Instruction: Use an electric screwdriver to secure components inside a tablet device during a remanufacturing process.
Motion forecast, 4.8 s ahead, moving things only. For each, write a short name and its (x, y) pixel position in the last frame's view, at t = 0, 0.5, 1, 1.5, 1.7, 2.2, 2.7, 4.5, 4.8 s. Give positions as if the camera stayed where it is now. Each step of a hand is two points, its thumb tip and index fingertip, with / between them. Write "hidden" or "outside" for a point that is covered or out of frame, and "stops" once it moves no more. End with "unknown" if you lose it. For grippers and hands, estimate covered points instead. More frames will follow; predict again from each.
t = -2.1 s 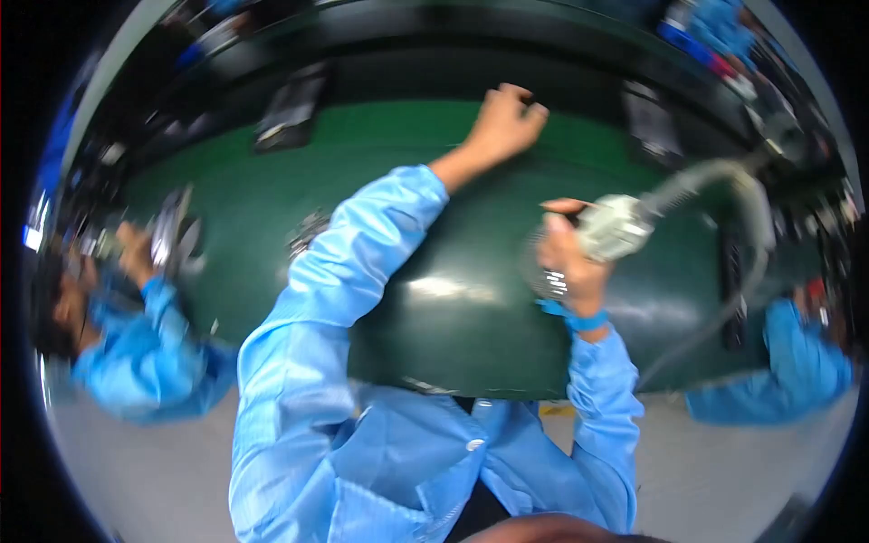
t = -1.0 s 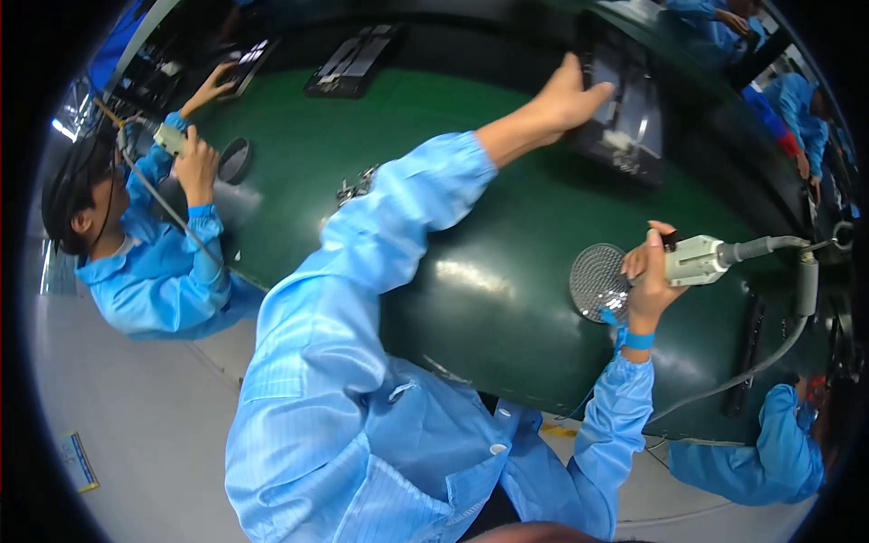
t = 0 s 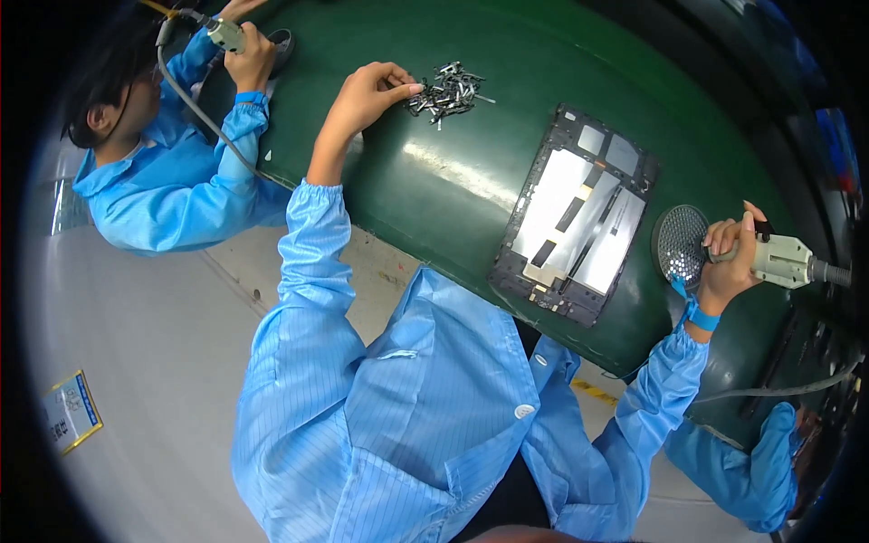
white corded electric screwdriver: (777, 261) (778, 263) (774, 259) (774, 258) (773, 254) (771, 253) (773, 251) (770, 248) (758, 181)
open black tablet with silver battery: (576, 216) (576, 216) (576, 216) (576, 216) (576, 216) (576, 216) (576, 216) (571, 239) (578, 243)
small silver and black component: (414, 90) (403, 74) (469, 68) (539, 98) (566, 113) (563, 114) (564, 109) (568, 127) (573, 131)
left hand: (421, 88)/(409, 84) (404, 80)/(404, 75) (475, 75)/(480, 61) (569, 112)/(574, 99) (560, 119)/(567, 105) (554, 108)/(561, 98) (559, 102)/(560, 96) (559, 124)/(563, 120) (566, 130)/(572, 126)
right hand: (748, 216)/(744, 201) (750, 221)/(747, 204) (747, 217)/(744, 204) (744, 216)/(741, 203) (741, 214)/(738, 201) (738, 212)/(737, 200) (737, 211)/(738, 199) (735, 202)/(731, 193) (715, 145)/(699, 137)

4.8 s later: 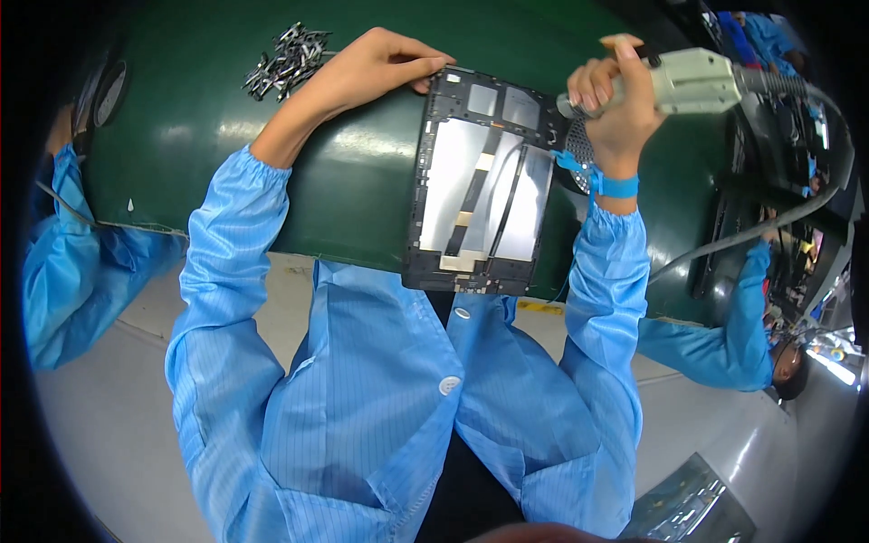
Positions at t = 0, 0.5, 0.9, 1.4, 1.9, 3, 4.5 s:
white corded electric screwdriver: (686, 83) (605, 5) (600, 9) (585, 4) outside outside (706, 178)
open black tablet with silver battery: (483, 183) (469, 186) (455, 190) (456, 188) (454, 196) (529, 134) hidden
small silver and black component: (452, 65) (471, 70) (463, 72) (469, 71) hidden hidden hidden
left hand: (444, 65)/(450, 60) (465, 67)/(471, 69) (456, 66)/(465, 69) (456, 68)/(464, 68) (460, 69)/(466, 72) (438, 196)/(452, 138) (467, 55)/(466, 44)
right hand: (630, 50)/(608, 45) outside outside outside outside/(492, 18) outside (672, 145)/(652, 132)

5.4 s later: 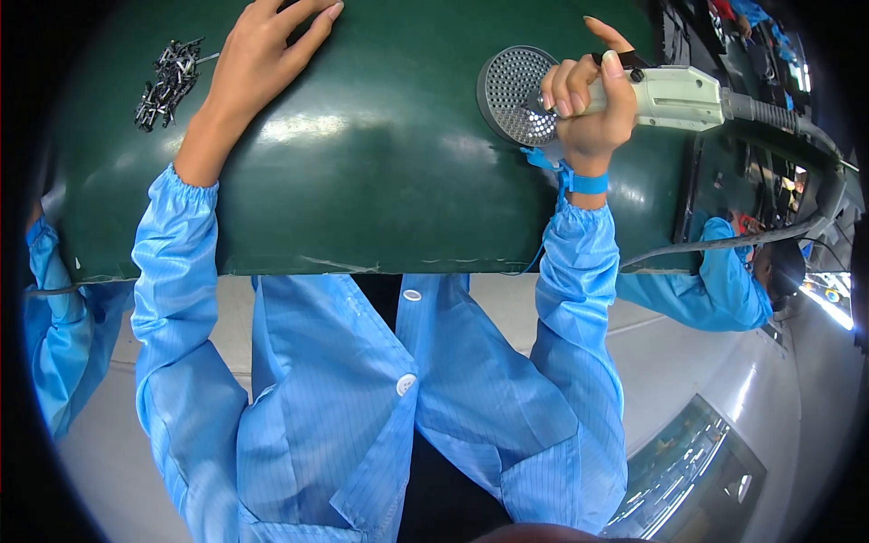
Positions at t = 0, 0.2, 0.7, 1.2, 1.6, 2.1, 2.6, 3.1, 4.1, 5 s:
white corded electric screwdriver: (668, 98) (703, 119) (650, 89) (623, 58) (618, 66) (607, 60) (632, 82) (680, 108) stops
open black tablet with silver battery: hidden hidden (699, 66) (699, 66) (699, 66) (654, 30) (633, 31) (387, 33) (376, 118) (376, 118)
small silver and black component: hidden hidden hidden hidden hidden hidden hidden hidden (153, 94) outside
left hand: (336, 14)/(330, 3) (337, 5)/outside (371, 38)/(398, 6) (348, 19)/outside outside (644, 21)/outside outside (347, 36)/(328, 35) (153, 103)/(151, 99) (332, 1)/outside
right hand: (618, 61)/(581, 25) (657, 74)/(614, 26) (589, 57)/(574, 41) (582, 51)/(571, 47) (585, 59)/(576, 51) (578, 55)/(575, 48) (579, 60)/(578, 58) (630, 73)/(613, 60) (635, 79)/(615, 60) (631, 80)/(613, 63)

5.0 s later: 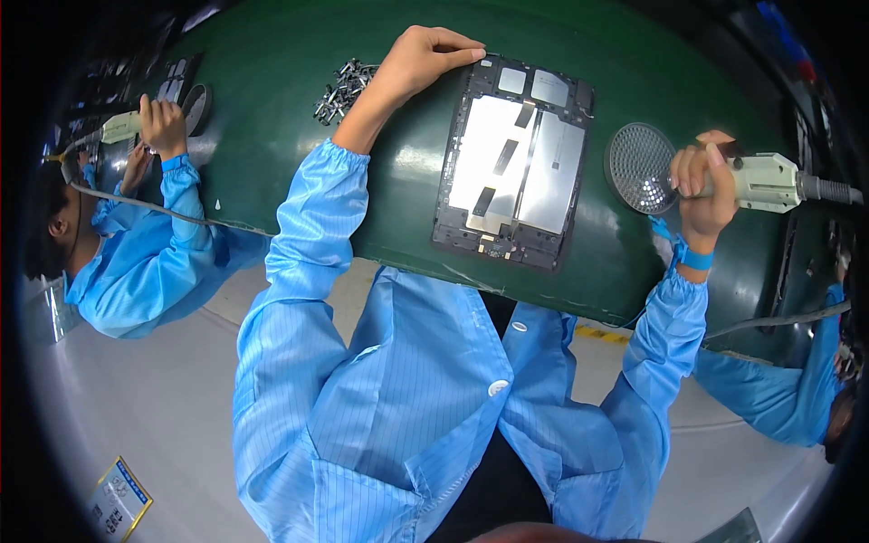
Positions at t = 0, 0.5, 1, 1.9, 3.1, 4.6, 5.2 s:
white corded electric screwdriver: (758, 182) (756, 180) (759, 182) (620, 23) (557, 24) (497, 26) (582, 25)
open black tablet with silver battery: (515, 162) (515, 162) (515, 162) (540, 209) (513, 213) (513, 220) (513, 209)
small silver and black component: (487, 54) (484, 57) (480, 61) (498, 101) (480, 105) hidden hidden
left hand: (479, 56)/(479, 45) (480, 60)/(482, 52) (472, 66)/(475, 57) (489, 105)/(493, 99) (473, 101)/(478, 92) (463, 95)/(461, 88) (476, 209)/(455, 182)
right hand: (715, 150)/(702, 134) (711, 149)/(698, 134) (712, 150)/(699, 135) (550, 19)/(516, 25) (513, 19)/(488, 29) (441, 42)/(446, 49) (527, 34)/(536, 46)

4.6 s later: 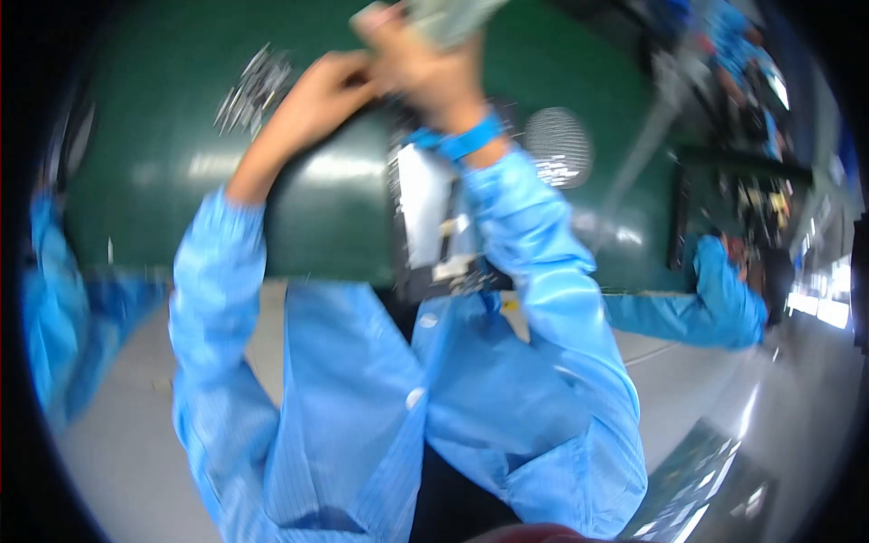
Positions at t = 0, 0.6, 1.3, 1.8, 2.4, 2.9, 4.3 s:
white corded electric screwdriver: (445, 16) (536, 23) (565, 30) (568, 31) (688, 116) (709, 173) (669, 172)
open black tablet with silver battery: (437, 210) (430, 200) (413, 187) (411, 128) outside hidden hidden
left hand: (388, 86)/(382, 79) (401, 204)/(374, 179) (388, 294)/(403, 239) (372, 203)/(379, 147) outside (437, 99)/(446, 76) (443, 107)/(446, 90)
right hand: (385, 28)/(385, 37) (492, 28)/(492, 39) (543, 38)/(540, 44) (546, 49)/(536, 43) (659, 89)/(656, 88) (686, 144)/(677, 142) (651, 148)/(623, 133)

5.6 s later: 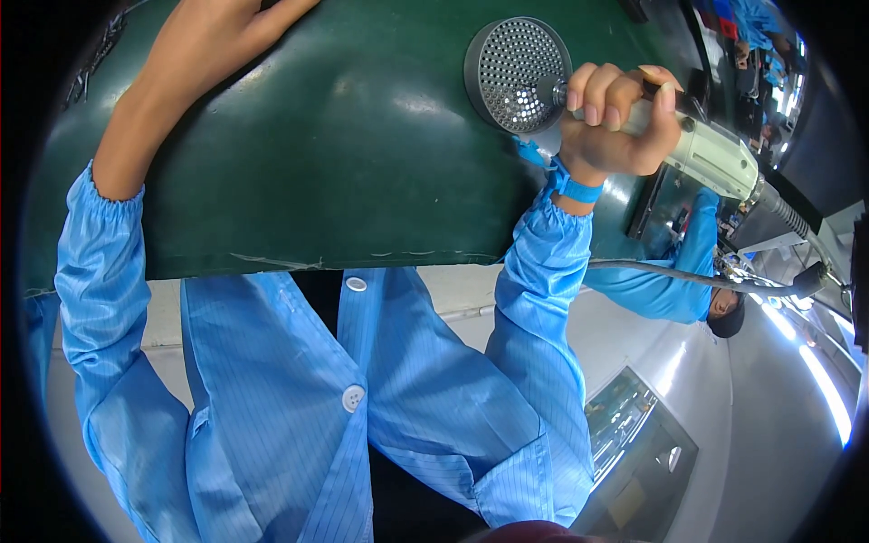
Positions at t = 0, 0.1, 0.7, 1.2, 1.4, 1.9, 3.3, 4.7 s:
white corded electric screwdriver: (703, 153) (707, 157) (717, 182) (714, 173) (715, 179) (715, 173) (698, 130) (661, 72)
left hand: outside outside (544, 106)/(556, 84) (524, 104)/(531, 87) (515, 101)/(528, 74) (485, 105)/(525, 69) (507, 106)/(532, 70) (457, 110)/(487, 85)
right hand: (672, 102)/(652, 66) (673, 102)/(652, 66) (704, 141)/(681, 102) (689, 124)/(699, 107) (698, 133)/(691, 103) (695, 123)/(700, 112) (673, 87)/(668, 82) (633, 29)/(628, 16)

